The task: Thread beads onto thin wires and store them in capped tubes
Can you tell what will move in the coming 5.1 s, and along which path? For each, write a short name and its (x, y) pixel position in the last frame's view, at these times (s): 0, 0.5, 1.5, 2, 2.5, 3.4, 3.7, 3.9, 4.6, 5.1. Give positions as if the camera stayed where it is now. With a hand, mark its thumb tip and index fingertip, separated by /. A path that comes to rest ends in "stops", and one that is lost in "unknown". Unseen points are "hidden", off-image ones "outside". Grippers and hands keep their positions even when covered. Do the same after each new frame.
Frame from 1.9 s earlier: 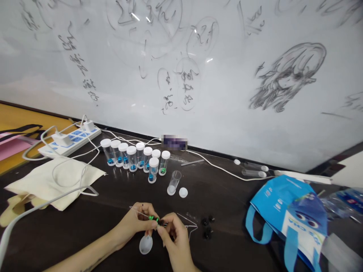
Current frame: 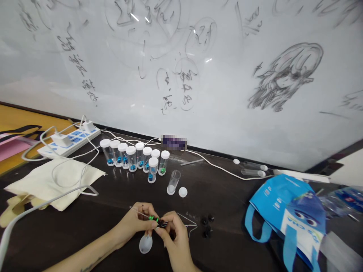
right hand: (159, 227)/(161, 227) (158, 227)/(161, 228) (159, 226)/(161, 236) (158, 226)/(160, 234) (158, 227)/(161, 234) stops

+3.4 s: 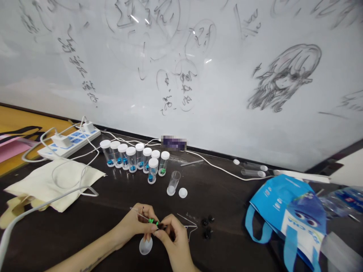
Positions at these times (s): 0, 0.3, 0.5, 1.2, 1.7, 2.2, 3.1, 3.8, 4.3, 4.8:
right hand: (157, 229)/(160, 233) (158, 228)/(160, 235) (156, 229)/(160, 230) (156, 228)/(160, 232) (156, 228)/(160, 232) (157, 228)/(161, 233) (161, 224)/(160, 236) (163, 223)/(160, 234) (158, 226)/(160, 230) (161, 222)/(160, 232)

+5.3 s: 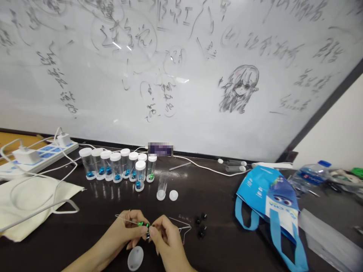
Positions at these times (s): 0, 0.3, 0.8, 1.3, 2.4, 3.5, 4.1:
right hand: (149, 227)/(152, 235) (155, 221)/(153, 229) (153, 223)/(152, 232) (152, 223)/(151, 232) (155, 221)/(151, 240) (161, 217)/(150, 227) (162, 218)/(149, 218)

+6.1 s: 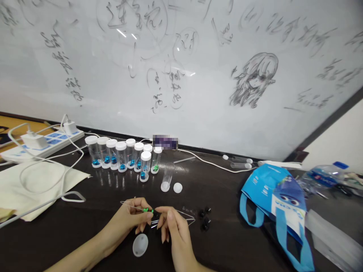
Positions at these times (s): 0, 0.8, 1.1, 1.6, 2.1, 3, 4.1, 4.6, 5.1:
right hand: (170, 209)/(155, 213) (168, 209)/(153, 211) (168, 212)/(156, 207) (168, 210)/(155, 207) (170, 210)/(156, 210) (158, 214)/(155, 225) (164, 210)/(157, 225) (154, 218)/(155, 222) (158, 214)/(155, 224)

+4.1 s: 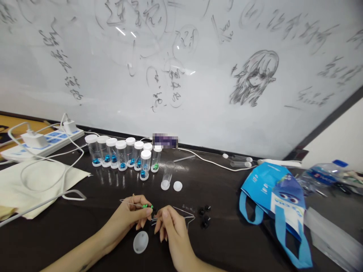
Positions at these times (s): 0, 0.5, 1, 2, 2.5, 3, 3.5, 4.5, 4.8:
thin wire with green and black beads: (145, 206) (147, 209) (147, 211) (147, 209) (148, 208) (148, 213) stops
left hand: (154, 209)/(150, 211) (156, 213)/(151, 214) (156, 215)/(151, 216) (156, 212)/(152, 213) (157, 210)/(151, 211) (157, 214)/(151, 215) stops
right hand: (164, 208)/(157, 223) (154, 216)/(155, 219) (158, 212)/(155, 222) (157, 214)/(155, 218) unknown

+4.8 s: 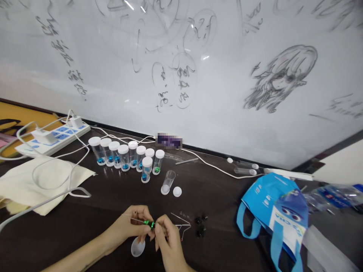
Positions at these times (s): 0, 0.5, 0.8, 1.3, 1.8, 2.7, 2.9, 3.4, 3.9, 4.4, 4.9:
right hand: (156, 223)/(154, 234) (156, 222)/(154, 240) (153, 226)/(154, 227) (154, 224)/(154, 227) (152, 226)/(154, 226) (155, 223)/(154, 239) (152, 226)/(153, 235) (149, 229)/(152, 232) (150, 229)/(153, 232) (151, 228)/(152, 235) (153, 226)/(153, 231)

